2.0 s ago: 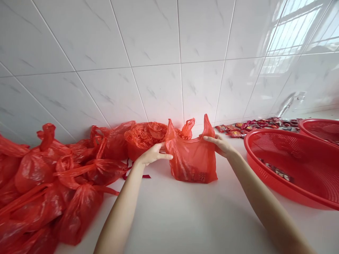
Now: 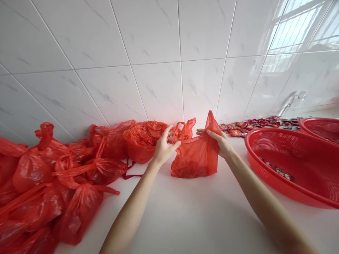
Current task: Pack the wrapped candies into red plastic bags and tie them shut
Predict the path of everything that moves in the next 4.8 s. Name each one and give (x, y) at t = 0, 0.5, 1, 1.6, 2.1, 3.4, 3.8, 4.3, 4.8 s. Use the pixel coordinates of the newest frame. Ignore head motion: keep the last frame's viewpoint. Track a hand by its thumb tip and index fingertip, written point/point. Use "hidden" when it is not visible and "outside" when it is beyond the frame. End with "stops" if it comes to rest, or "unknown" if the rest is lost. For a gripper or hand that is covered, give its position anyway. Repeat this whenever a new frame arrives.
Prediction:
filled red plastic bag: (195, 157) (198, 154) (193, 161) (198, 172) (196, 171) (195, 170) (192, 168) (192, 170) (197, 168)
left hand: (180, 141)/(173, 126) (183, 141)/(173, 122) (169, 123)/(169, 132) (191, 135)/(195, 137) (189, 136)/(188, 134) (194, 139)/(195, 146) (191, 136)/(193, 143) (180, 150)/(180, 148) (201, 148)/(199, 147)
right hand: (206, 130)/(200, 130) (210, 125)/(207, 131) (208, 125)/(212, 135) (190, 147)/(198, 152) (194, 154)/(193, 153) (197, 147)/(195, 138) (198, 144)/(196, 146) (220, 164)/(220, 167) (202, 135)/(202, 138)

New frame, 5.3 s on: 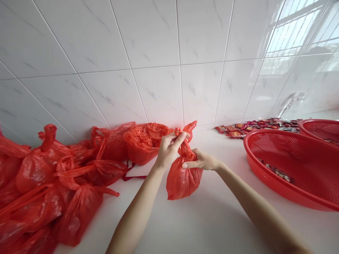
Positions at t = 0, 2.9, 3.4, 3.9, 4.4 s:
right hand: (182, 166)/(187, 164) (199, 183)/(200, 187) (197, 191)/(198, 195) stops

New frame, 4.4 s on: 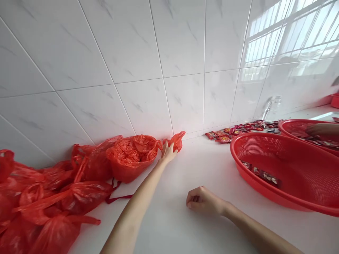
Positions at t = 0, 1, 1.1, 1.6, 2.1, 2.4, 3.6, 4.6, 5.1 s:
crumpled red plastic bag: (175, 143) (189, 164) (184, 166) (164, 174) (178, 187) (175, 188) (180, 179) (181, 189) (182, 195)
left hand: (177, 150)/(177, 144) (149, 153)/(154, 157) (142, 152)/(147, 155) (150, 163)/(151, 177) (157, 178)/(162, 202) (167, 190)/(151, 206) (157, 181)/(164, 163) (159, 211)/(165, 204) (155, 218)/(166, 208)
right hand: (191, 208)/(189, 211) (195, 175)/(194, 176) (195, 176)/(194, 178) (198, 176)/(196, 165) (187, 195)/(177, 190) (189, 188)/(188, 196) (197, 183)/(193, 173) (197, 182)/(190, 169) (198, 188)/(205, 195)

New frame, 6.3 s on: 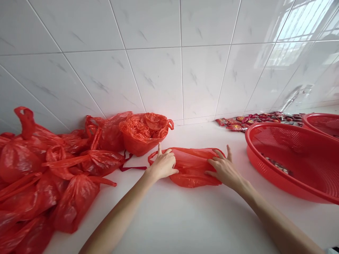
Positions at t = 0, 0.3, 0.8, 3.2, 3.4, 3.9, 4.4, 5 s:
handful of wrapped candies: (277, 165) (277, 165) (277, 165) (271, 155) (277, 147) (245, 139) (195, 162) (193, 163)
left hand: (177, 169)/(170, 174) (177, 166)/(178, 171) (184, 168)/(184, 172) outside outside outside (224, 232)/(233, 233) (190, 166)/(196, 159)
right hand: (207, 167)/(210, 169) (210, 167)/(210, 167) (205, 164)/(204, 167) (253, 151)/(258, 153) (260, 148)/(267, 147) (234, 144)/(235, 143) (194, 168)/(192, 158) (201, 163)/(200, 160)

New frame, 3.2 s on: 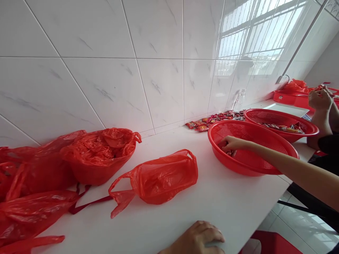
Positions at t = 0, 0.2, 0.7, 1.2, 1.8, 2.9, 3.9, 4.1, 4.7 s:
handful of wrapped candies: (229, 148) (231, 141) (202, 143) (165, 175) stops
left hand: outside outside outside (204, 237)/(212, 234) (165, 179)/(170, 170) (168, 175)/(170, 180) (166, 178)/(166, 190) (167, 177)/(166, 189) (166, 177)/(171, 177)
right hand: (217, 148)/(221, 149) (221, 145)/(225, 143) (196, 148)/(199, 146) (168, 180)/(165, 170) (173, 173)/(173, 170) (172, 176)/(171, 176) (171, 178)/(172, 181) (171, 177)/(171, 181) (171, 176)/(171, 178)

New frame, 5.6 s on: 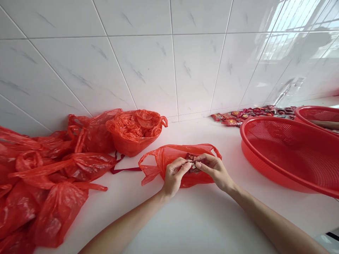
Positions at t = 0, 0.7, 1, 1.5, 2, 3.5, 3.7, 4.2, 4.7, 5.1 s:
left hand: (191, 162)/(194, 167) (190, 162)/(188, 173) (191, 161)/(192, 169) (193, 165)/(194, 156) (193, 165)/(193, 155) (191, 163)/(196, 164) (189, 162)/(192, 167) (190, 159)/(192, 166) (191, 160)/(192, 163) (189, 160)/(191, 163)
right hand: (197, 164)/(194, 163) (197, 163)/(196, 164) (197, 162)/(196, 163) (200, 162)/(196, 153) (202, 164)/(200, 155) (202, 162)/(196, 160) (201, 163)/(195, 162) (203, 162)/(196, 160) (205, 162)/(204, 160) (205, 160)/(206, 163)

